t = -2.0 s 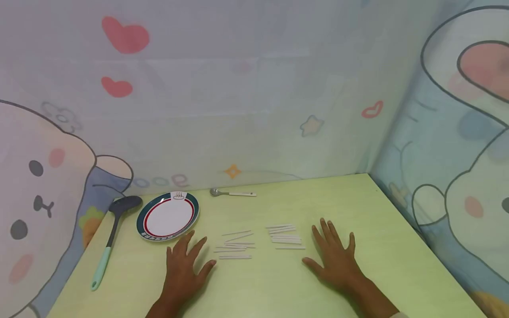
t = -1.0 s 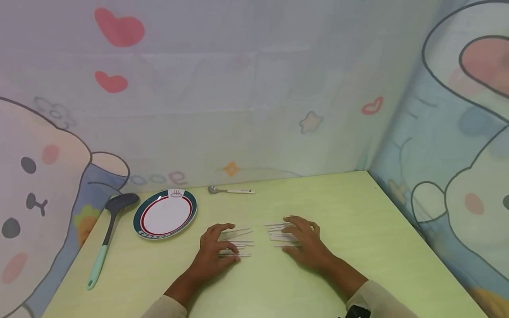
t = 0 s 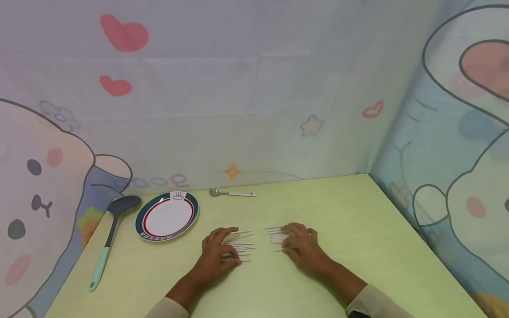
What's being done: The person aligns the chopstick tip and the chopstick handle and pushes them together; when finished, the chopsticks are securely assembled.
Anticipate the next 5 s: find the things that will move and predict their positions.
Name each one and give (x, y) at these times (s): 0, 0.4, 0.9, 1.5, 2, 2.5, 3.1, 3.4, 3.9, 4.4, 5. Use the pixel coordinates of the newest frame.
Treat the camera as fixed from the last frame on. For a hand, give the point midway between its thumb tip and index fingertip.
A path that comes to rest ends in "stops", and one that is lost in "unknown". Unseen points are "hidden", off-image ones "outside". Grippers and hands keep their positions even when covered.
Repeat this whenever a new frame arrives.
white chopstick tip: (237, 261) (242, 256) (245, 250) (252, 252) (254, 255) (257, 256) (255, 252) (254, 255) (254, 260) stops
white chopstick handle: (286, 250) (282, 245) (275, 250) (268, 252) (266, 255) (266, 256) (277, 250) (277, 253) (278, 256) stops
left hand: (239, 255) (243, 248) (247, 244) (252, 247) (254, 250) (259, 251) (250, 248) (250, 250) (248, 253) (243, 246) (243, 248)
right hand: (280, 245) (279, 241) (271, 243) (265, 247) (265, 250) (264, 250) (279, 246) (280, 248) (281, 249) (282, 239) (279, 239)

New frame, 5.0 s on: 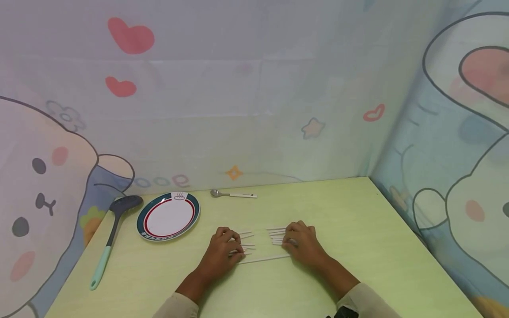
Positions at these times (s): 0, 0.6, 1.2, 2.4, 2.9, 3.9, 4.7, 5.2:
white chopstick tip: (241, 254) (240, 254) (245, 247) (253, 252) (253, 253) (257, 254) (253, 254) (253, 257)
white chopstick handle: (282, 244) (281, 246) (277, 244) (268, 251) (268, 252) (267, 253) (275, 250) (277, 254)
left hand: (243, 249) (243, 248) (243, 242) (253, 248) (253, 249) (257, 249) (248, 248) (248, 250)
right hand: (279, 240) (279, 240) (274, 239) (265, 247) (265, 248) (265, 248) (276, 243) (278, 247)

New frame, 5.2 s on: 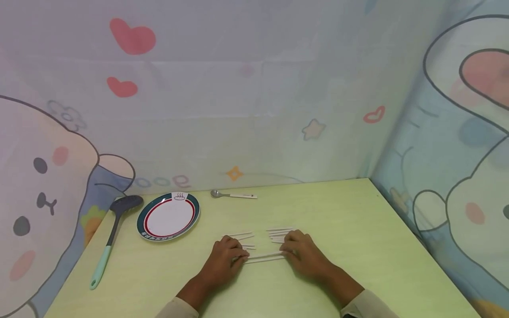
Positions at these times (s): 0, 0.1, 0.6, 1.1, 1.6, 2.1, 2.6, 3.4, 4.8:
white chopstick tip: hidden hidden hidden hidden hidden (236, 251) (236, 251) (240, 247) (252, 249)
white chopstick handle: hidden hidden hidden hidden hidden (282, 242) (283, 242) (282, 243) (270, 248)
left hand: (248, 251) (247, 251) (248, 254) (248, 254) (247, 252) (238, 247) (236, 248) (237, 244) (249, 245)
right hand: (278, 247) (278, 248) (276, 251) (277, 251) (277, 251) (280, 238) (284, 239) (282, 237) (269, 242)

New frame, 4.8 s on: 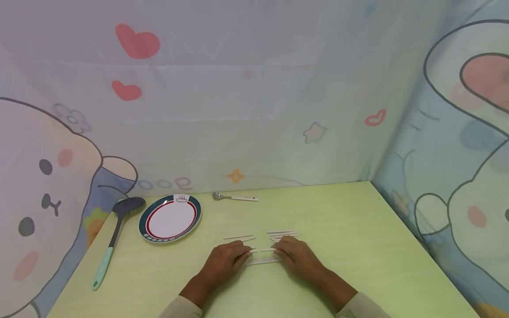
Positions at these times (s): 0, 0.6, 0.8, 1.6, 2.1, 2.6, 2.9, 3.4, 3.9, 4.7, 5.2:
white chopstick handle: (271, 250) (270, 250) (271, 251) (271, 254) (273, 249) (280, 247) (279, 252) (279, 254) (280, 256) stops
left hand: (250, 247) (252, 248) (252, 248) (255, 250) (253, 246) (247, 247) (247, 250) (247, 251) (249, 255) (240, 244) (239, 245)
right hand: (270, 244) (270, 245) (270, 246) (269, 250) (270, 245) (281, 242) (281, 246) (282, 247) (279, 252) (284, 240) (284, 238)

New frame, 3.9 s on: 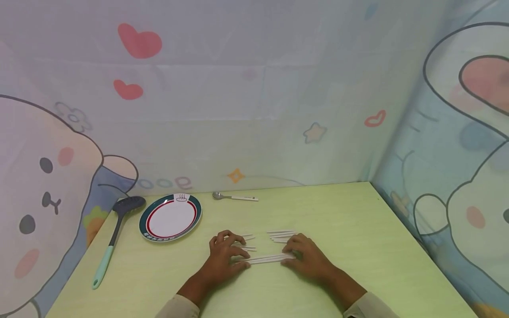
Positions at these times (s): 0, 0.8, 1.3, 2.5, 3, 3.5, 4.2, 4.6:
white chopstick tip: (248, 251) (248, 251) (241, 250) (240, 243) (246, 242) (254, 248) stops
white chopstick handle: hidden (283, 241) (283, 242) (282, 239) (276, 239) (270, 247) stops
left hand: (248, 254) (240, 243) (239, 244) (237, 237) (245, 238) (251, 244) (253, 245) (255, 243)
right hand: (279, 252) (283, 239) (284, 238) (283, 234) (274, 235) (268, 243) stops

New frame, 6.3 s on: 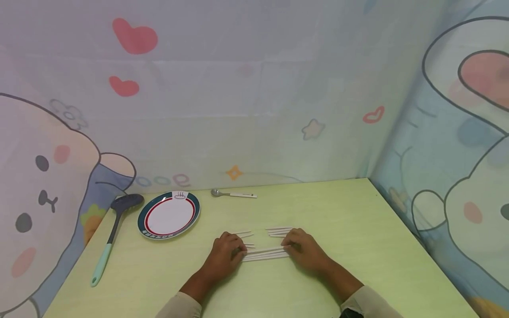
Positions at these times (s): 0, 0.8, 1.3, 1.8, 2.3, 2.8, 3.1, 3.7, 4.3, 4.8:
left hand: (245, 247) (249, 253) (248, 251) (241, 239) (240, 241) (240, 236) (240, 235) (242, 236) stops
right hand: (280, 242) (279, 244) (276, 247) (283, 231) (283, 232) (282, 230) (276, 233) (273, 235) stops

